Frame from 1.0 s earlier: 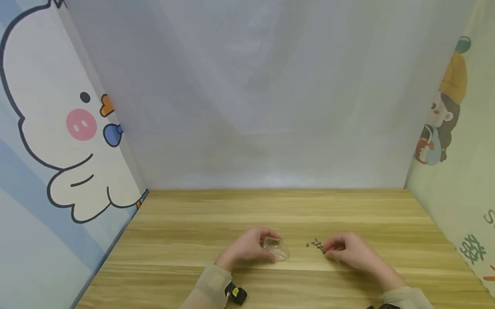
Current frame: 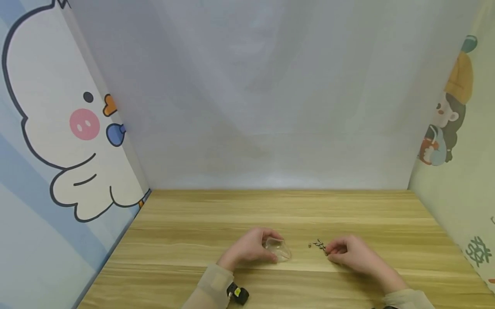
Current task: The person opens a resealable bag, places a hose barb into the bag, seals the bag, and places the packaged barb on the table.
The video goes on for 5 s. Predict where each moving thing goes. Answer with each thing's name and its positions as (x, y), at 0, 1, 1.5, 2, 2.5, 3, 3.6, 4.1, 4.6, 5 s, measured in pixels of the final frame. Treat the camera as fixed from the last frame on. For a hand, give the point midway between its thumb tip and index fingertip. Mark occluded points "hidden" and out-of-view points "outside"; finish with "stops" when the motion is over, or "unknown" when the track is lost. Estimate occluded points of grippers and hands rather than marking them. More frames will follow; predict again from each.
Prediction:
small dark metal hose barb: (326, 254) (326, 257) (326, 257) (328, 257) (328, 257) (328, 257) (328, 256) (327, 256) (326, 255) (315, 252)

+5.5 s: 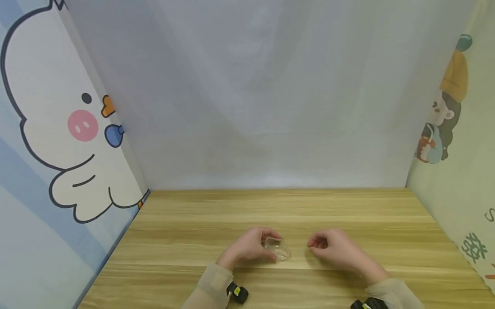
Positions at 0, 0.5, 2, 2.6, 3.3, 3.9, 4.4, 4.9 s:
small dark metal hose barb: (309, 246) (300, 244) (282, 247) (280, 245) (281, 245) hidden hidden hidden
right hand: (303, 244) (294, 241) (277, 242) (277, 240) (278, 240) (281, 238) (285, 236) (292, 231)

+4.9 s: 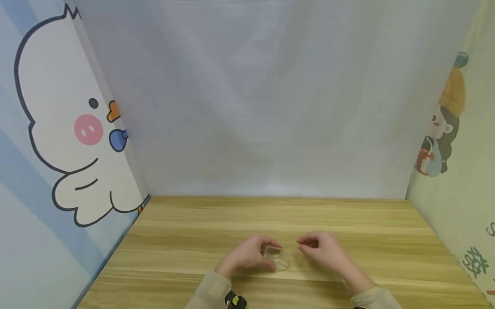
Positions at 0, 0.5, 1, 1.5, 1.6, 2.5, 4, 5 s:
right hand: (293, 240) (297, 238) (298, 238) (305, 238) (307, 238) (315, 249) (316, 252) (317, 252)

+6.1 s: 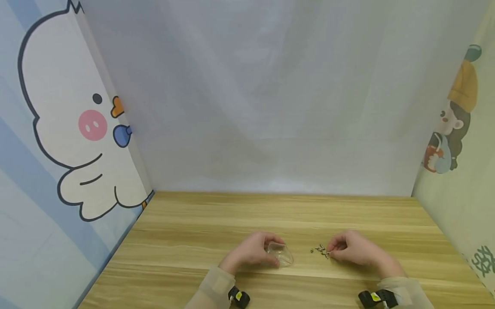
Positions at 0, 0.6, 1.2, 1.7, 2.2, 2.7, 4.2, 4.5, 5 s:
small dark metal hose barb: (329, 251) (328, 251) (322, 248) (312, 247) (301, 249) (290, 254) (288, 251) (289, 251) hidden
right hand: (321, 249) (321, 249) (315, 245) (305, 244) (295, 245) (286, 250) (283, 246) (284, 246) (292, 243)

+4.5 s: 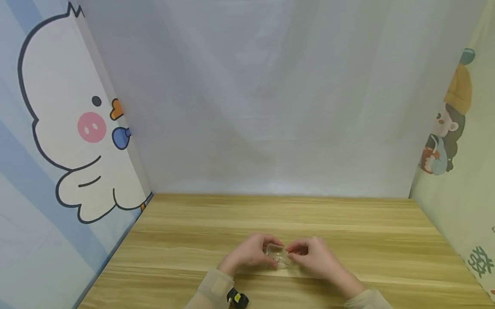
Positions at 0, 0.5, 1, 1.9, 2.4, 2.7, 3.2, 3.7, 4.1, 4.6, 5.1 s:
right hand: (282, 248) (290, 245) (302, 238) (317, 253) stops

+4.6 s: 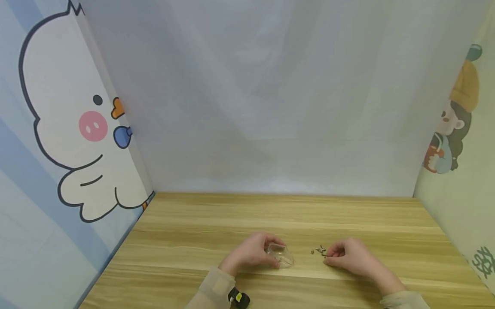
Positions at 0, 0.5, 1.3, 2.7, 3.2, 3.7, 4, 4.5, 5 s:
small dark metal hose barb: (325, 257) (325, 256) (329, 257) (316, 258) (299, 253) (292, 254) (289, 254) stops
right hand: (318, 255) (319, 254) (320, 255) (309, 254) (293, 251) (286, 250) (284, 250) (281, 248) (282, 247)

